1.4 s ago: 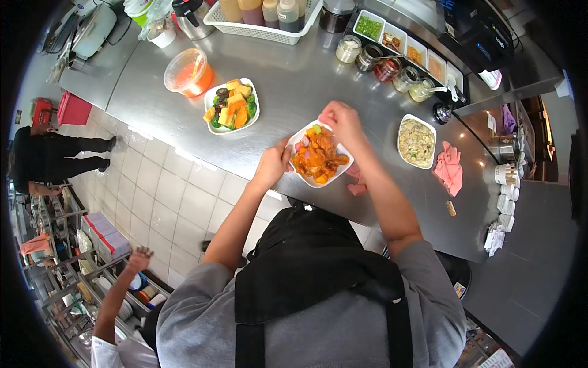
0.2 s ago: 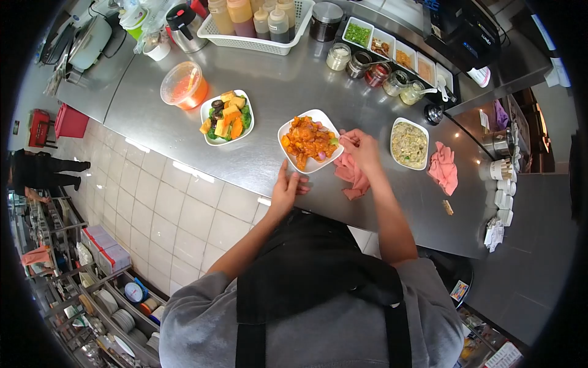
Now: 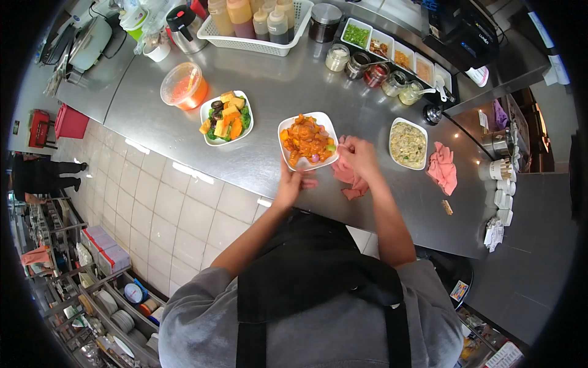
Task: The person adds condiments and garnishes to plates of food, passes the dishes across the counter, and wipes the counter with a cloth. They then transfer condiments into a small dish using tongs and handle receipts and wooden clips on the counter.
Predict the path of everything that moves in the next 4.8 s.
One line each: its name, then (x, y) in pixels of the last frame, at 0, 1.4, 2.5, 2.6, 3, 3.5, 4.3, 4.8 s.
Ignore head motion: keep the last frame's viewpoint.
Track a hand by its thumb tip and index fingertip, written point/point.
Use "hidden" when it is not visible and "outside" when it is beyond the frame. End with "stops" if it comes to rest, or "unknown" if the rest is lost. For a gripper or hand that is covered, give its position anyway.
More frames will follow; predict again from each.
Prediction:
white bowl of sweet and sour meat: (308, 141) (304, 129) (304, 129) (304, 129) (304, 129) (304, 129) (304, 130) (300, 148)
small metal tongs: hidden (455, 87) (340, 130) (337, 130) (330, 134) (352, 121) hidden hidden
left hand: (298, 166)/(285, 153) (298, 189)/(288, 171) (273, 196)/(279, 187) (274, 200)/(280, 191) (272, 198)/(277, 189) (274, 192)/(280, 183) (293, 157)/(286, 148) (285, 169)/(282, 157)
right hand: (342, 148)/(344, 147) (454, 93)/(458, 91) (346, 136)/(350, 130) (343, 138)/(347, 132) (344, 141)/(346, 130) (358, 130)/(363, 122) (401, 121)/(399, 119) (369, 143)/(368, 142)

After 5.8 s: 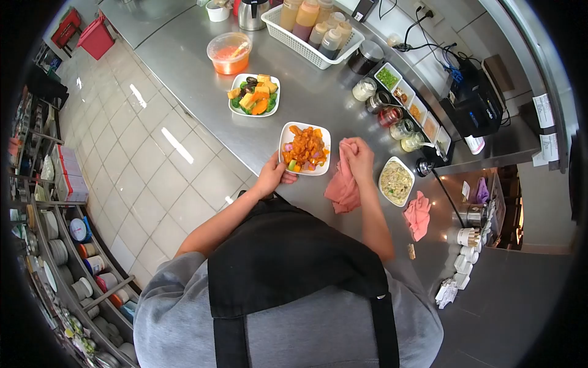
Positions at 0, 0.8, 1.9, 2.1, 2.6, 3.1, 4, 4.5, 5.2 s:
white bowl of sweet and sour meat: (304, 148) (304, 149) (363, 140) stops
white bowl of tofu and broccoli: (254, 95) (254, 95) (254, 95) (254, 95) (262, 103) (306, 140) (312, 142) stops
small metal tongs: hidden hidden hidden hidden (452, 149) (446, 178) (307, 151) (309, 143) (328, 139)
left hand: (284, 162)/(284, 149) (285, 163)/(284, 150) (240, 123)/(237, 125) (230, 110)/(232, 110) (247, 116)/(244, 119) (288, 155)/(286, 153) (250, 167)/(250, 155) (247, 167)/(247, 156) (257, 169)/(257, 156)
right hand: (349, 144)/(351, 143) (339, 154)/(333, 153) (352, 188)/(353, 178) (415, 160)/(416, 155) (442, 151)/(447, 155) (447, 185)/(445, 182) (321, 163)/(319, 145) (319, 153)/(323, 142) (335, 147)/(339, 138)

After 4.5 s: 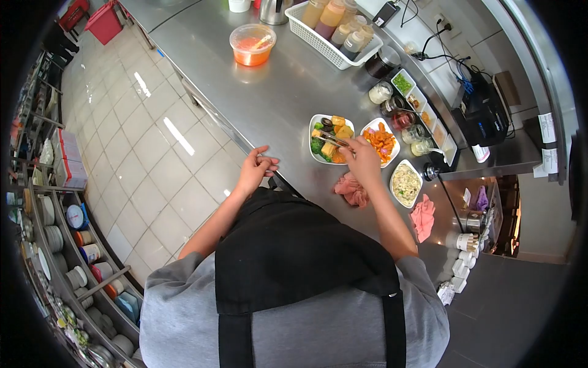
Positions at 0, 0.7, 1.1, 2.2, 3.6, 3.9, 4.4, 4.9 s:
small metal tongs: (333, 140) (349, 137) (362, 124) (365, 121) (360, 145) (359, 148) (359, 145) (344, 132)
left hand: (267, 160)/(267, 148) (277, 162)/(277, 150) (276, 163)/(276, 150) (282, 162)/(282, 151) unknown
right hand: (342, 150)/(346, 140) (356, 145)/(359, 137) (369, 133)/(373, 126) (373, 129)/(376, 122) (371, 158)/(374, 147) (369, 158)/(372, 148) (370, 156)/(371, 148) (355, 140)/(355, 131)

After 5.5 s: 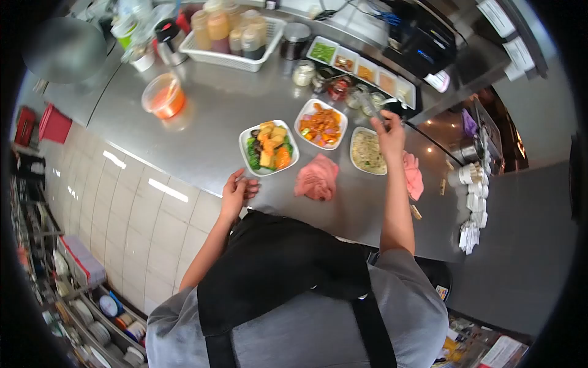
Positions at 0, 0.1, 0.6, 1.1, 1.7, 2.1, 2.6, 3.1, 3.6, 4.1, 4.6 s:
white bowl of tofu and broccoli: (268, 147) (269, 147) (268, 148) (238, 136) (230, 120) stops
pink cloth: (317, 178) (317, 178) (317, 178) (289, 176) (256, 162) (256, 162) (266, 161) (213, 167) (199, 161) stops
small metal tongs: (375, 109) (407, 108) (417, 92) hidden hidden hidden hidden hidden hidden hidden hidden
squeeze bottle of dark sauce: (252, 41) (252, 41) (252, 41) (252, 41) (254, 45) (251, 34) (291, 48) (277, 115) (269, 125) (242, 118) (258, 128)
left hand: (244, 179)/(244, 170) (249, 173)/(247, 164) (254, 172)/(245, 162) (219, 155)/(215, 145) (184, 167)/(191, 170) (208, 173)/(213, 167) (256, 180)/(264, 174) (203, 179)/(204, 175) (200, 172)/(194, 164) stops
right hand: (374, 119)/(382, 114) (407, 115)/(413, 114) (413, 92)/(418, 95) (281, 172)/(281, 165) (245, 48)/(269, 38) (247, 28)/(270, 24) (273, 53)/(303, 35) (265, 125)/(288, 101) (268, 138)/(269, 109) (246, 133)/(237, 107) (259, 142)/(253, 115)

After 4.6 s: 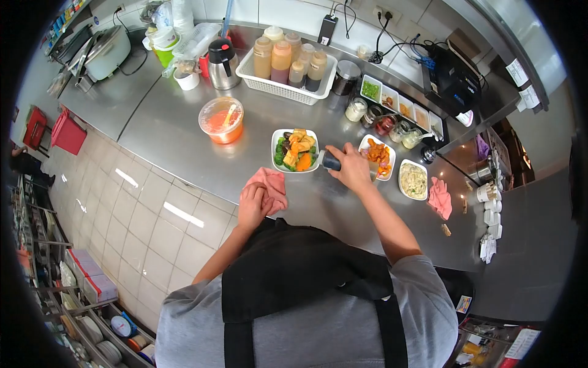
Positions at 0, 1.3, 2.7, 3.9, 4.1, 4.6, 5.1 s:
white bowl of tofu and broccoli: (295, 150) (295, 150) (295, 150) (296, 156) (304, 170) (340, 195) (354, 191)
pink cloth: (267, 190) (267, 183) (268, 183) (258, 182) stops
small metal tongs: hidden hidden hidden hidden hidden (443, 126) (443, 154)
squeeze bottle of dark sauce: (331, 160) (308, 77) (313, 77) stops
small squeeze bottle of brown sauce: (297, 75) (297, 75) (319, 146) (297, 73) stops
left hand: (272, 200)/(266, 192) (268, 192)/(263, 183) (269, 191)/(264, 183) (282, 172)/(275, 160) (292, 189)/(281, 176) (332, 226)/(312, 213) (344, 223)/(324, 206)
right hand: (334, 173)/(330, 149) (307, 71)/(325, 63) (330, 153)/(320, 140) (418, 122)/(417, 124) (441, 130)/(441, 127) (440, 131)/(442, 133) (454, 163)/(445, 152)

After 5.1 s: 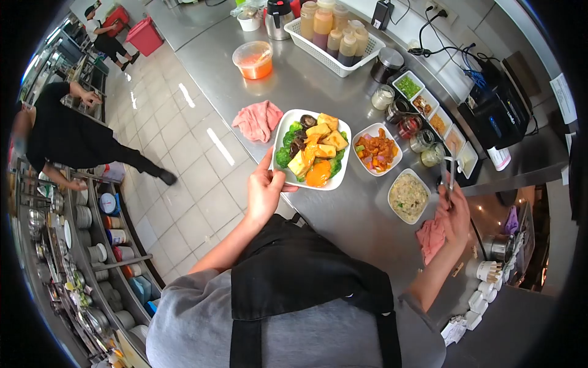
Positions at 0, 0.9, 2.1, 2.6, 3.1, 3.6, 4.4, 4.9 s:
white bowl of tofu and broccoli: (311, 150) (306, 142) (328, 193) (346, 205) (360, 206) stops
small metal tongs: (449, 178) (340, 142) (464, 162) stops
left hand: (279, 171)/(273, 148) (271, 157)/(273, 132) (302, 199)/(303, 182) (320, 207)/(324, 190) (334, 205)/(339, 189) (334, 208)/(335, 194) stops
right hand: (455, 191)/(451, 175) (353, 161)/(357, 146) (453, 194)/(450, 200) (410, 221)/(405, 219) (446, 159)/(447, 159) (447, 127)/(446, 129) (448, 136)/(448, 137) (451, 141)/(447, 137)

